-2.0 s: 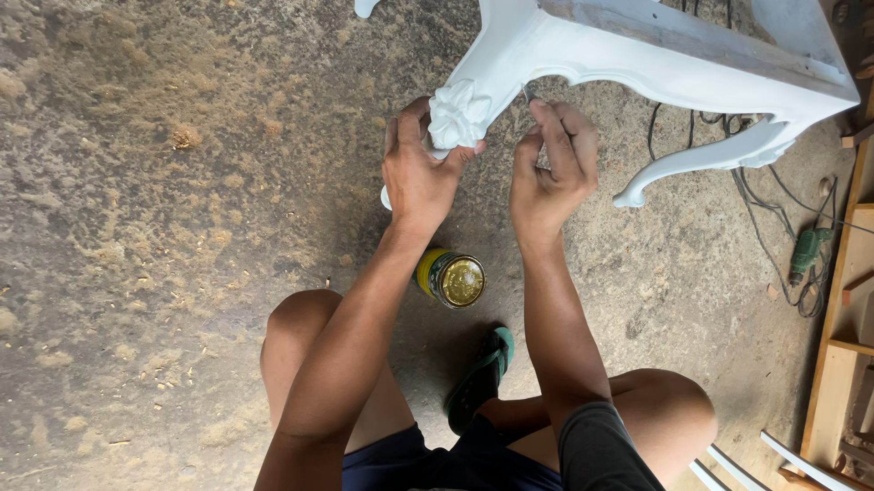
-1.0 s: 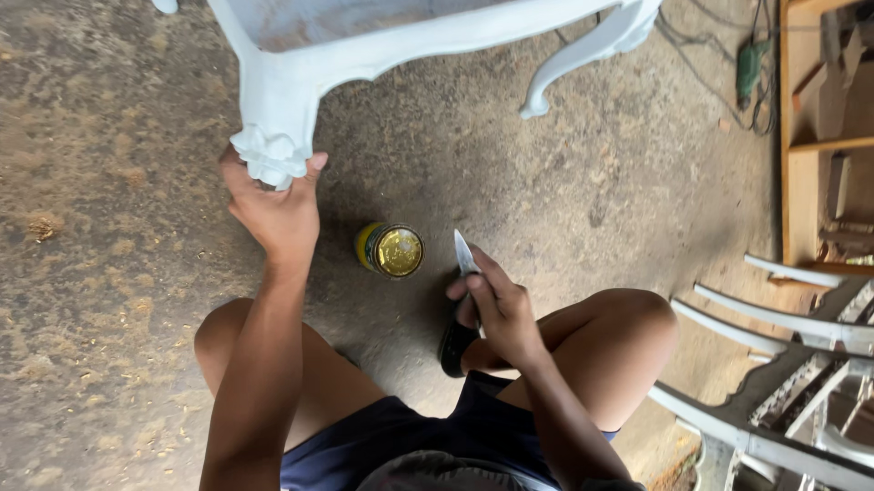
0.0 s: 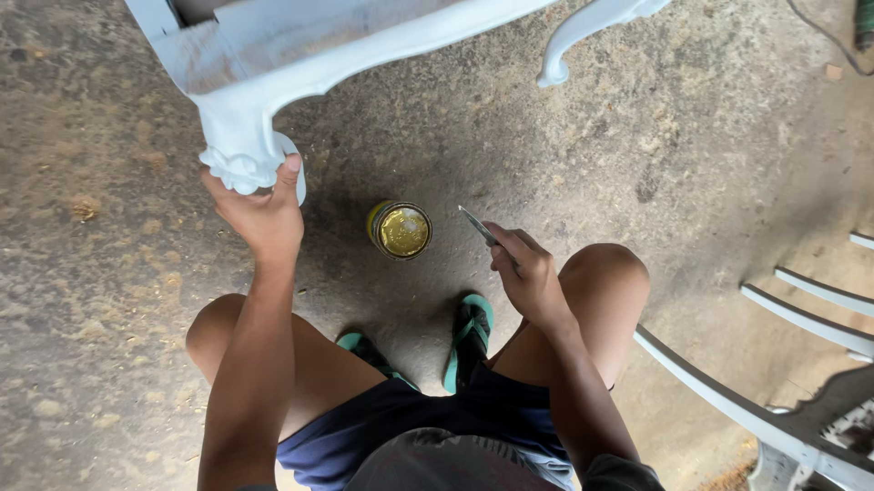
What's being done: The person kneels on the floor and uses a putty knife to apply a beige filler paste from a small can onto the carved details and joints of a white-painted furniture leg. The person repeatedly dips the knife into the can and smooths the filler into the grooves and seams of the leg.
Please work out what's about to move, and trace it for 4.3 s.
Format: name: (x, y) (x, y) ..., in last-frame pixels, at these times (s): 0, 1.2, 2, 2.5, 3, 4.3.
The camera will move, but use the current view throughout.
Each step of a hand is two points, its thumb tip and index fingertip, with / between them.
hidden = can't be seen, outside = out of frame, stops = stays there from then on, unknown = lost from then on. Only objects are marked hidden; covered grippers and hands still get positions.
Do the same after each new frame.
white carved wooden furniture frame: (341, 41) (484, 93) (484, 93) (484, 93) (484, 93) (474, 50)
putty knife with dark handle: (485, 233) (485, 195) (442, 227) (427, 264) (447, 219) (565, 129)
round gold can lid: (404, 230) (434, 228) (372, 265) (358, 270) (377, 266) (401, 293)
left hand: (291, 158)/(225, 144) (432, 246)/(386, 193) (399, 263)/(336, 233) (384, 252)/(331, 227) (413, 266)/(356, 225) outside/(166, 6)
right hand: (494, 248)/(486, 220) (504, 203)/(496, 190) (460, 230)/(444, 223) (446, 262)/(432, 265) (453, 238)/(451, 221) (584, 102)/(558, 68)

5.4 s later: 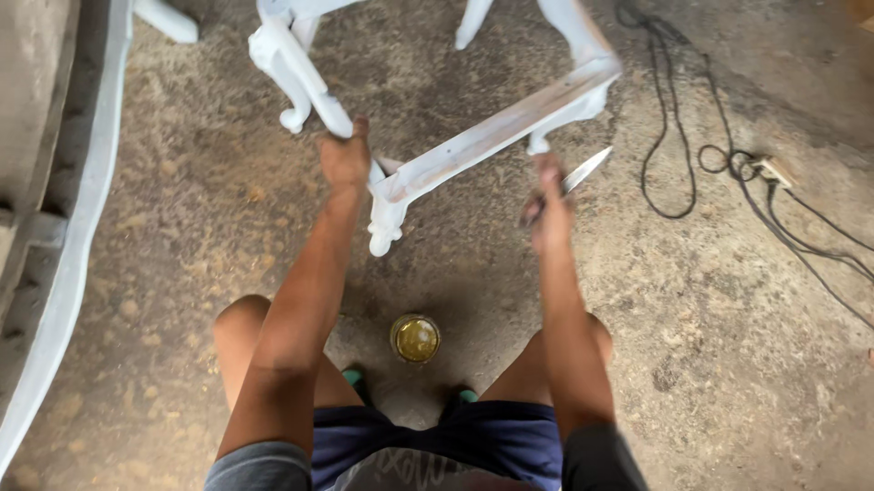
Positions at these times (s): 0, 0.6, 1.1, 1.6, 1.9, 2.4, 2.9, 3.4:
white carved wooden furniture frame: (457, 143) (507, 129) (534, 116) (492, 236) (483, 275) stops
putty knife with dark handle: (567, 185) (552, 264) (597, 276) (598, 281) (619, 289) (524, 349) (514, 332) (476, 339)
round gold can lid: (417, 340) (417, 340) (417, 340) (417, 340) (417, 340) (425, 323) (425, 316) (425, 307)
left hand: (361, 110)/(338, 127) (461, 93)/(458, 105) (562, 116)/(547, 128) (489, 256)/(481, 253) (467, 316)/(456, 294) (417, 349)/(427, 299) (418, 342)/(426, 292) (428, 335)/(416, 284)
right hand: (549, 173)/(550, 156) (525, 264)/(534, 245) (573, 263)/(580, 248) (576, 270)/(581, 267) (609, 289)/(624, 283) (533, 351)/(529, 346) (531, 340)/(526, 331) (499, 358)/(493, 341)

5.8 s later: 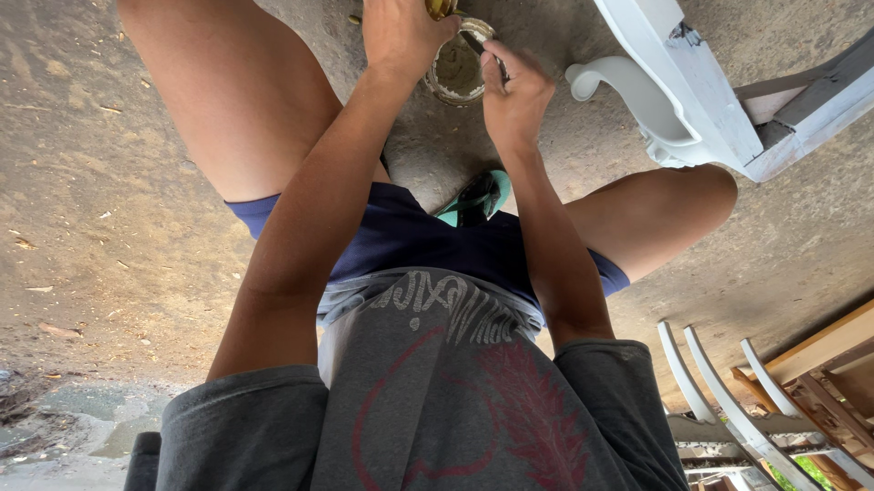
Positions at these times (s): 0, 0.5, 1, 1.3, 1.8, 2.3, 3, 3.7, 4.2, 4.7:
white carved wooden furniture frame: (724, 116) (724, 116) (724, 116) (724, 116) (724, 116) outside hidden hidden hidden hidden
putty knife with dark handle: (485, 55) (539, 87) (559, 137) (664, 198) (793, 212) (862, 175) outside outside outside outside
round gold can lid: (437, 7) outside outside (473, 61) (451, 44) stops
right hand: (485, 55)/(487, 40) (565, 92)/(563, 84) (610, 157)/(604, 147) (673, 229)/(677, 205) (734, 234)/(754, 212) (825, 193)/(847, 175) outside outside outside outside

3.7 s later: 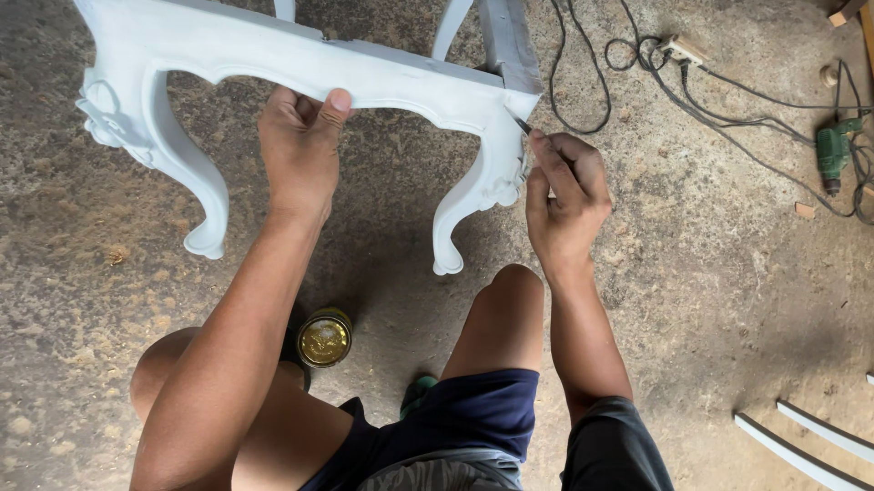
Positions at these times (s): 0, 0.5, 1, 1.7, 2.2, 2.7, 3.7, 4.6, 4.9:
putty knife with dark handle: (529, 131) (532, 135) (530, 136) (543, 145) (543, 151) (548, 156) (553, 146) stops

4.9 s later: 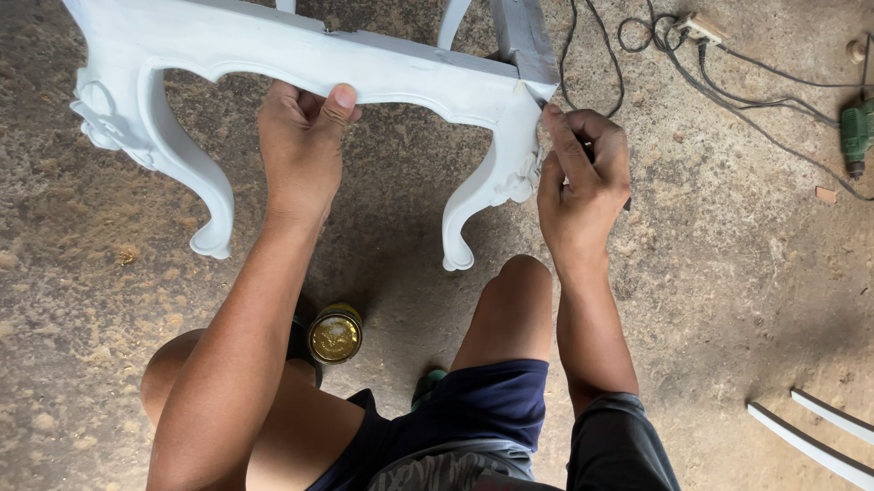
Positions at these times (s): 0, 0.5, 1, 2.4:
white carved wooden furniture frame: (341, 61) (342, 58) (347, 65) (433, 89)
putty knife with dark handle: (565, 131) (568, 137) (560, 128) (581, 158)
right hand: (562, 153)/(549, 114) (562, 146)/(546, 107) (579, 161)/(560, 129) (567, 156)/(538, 131)

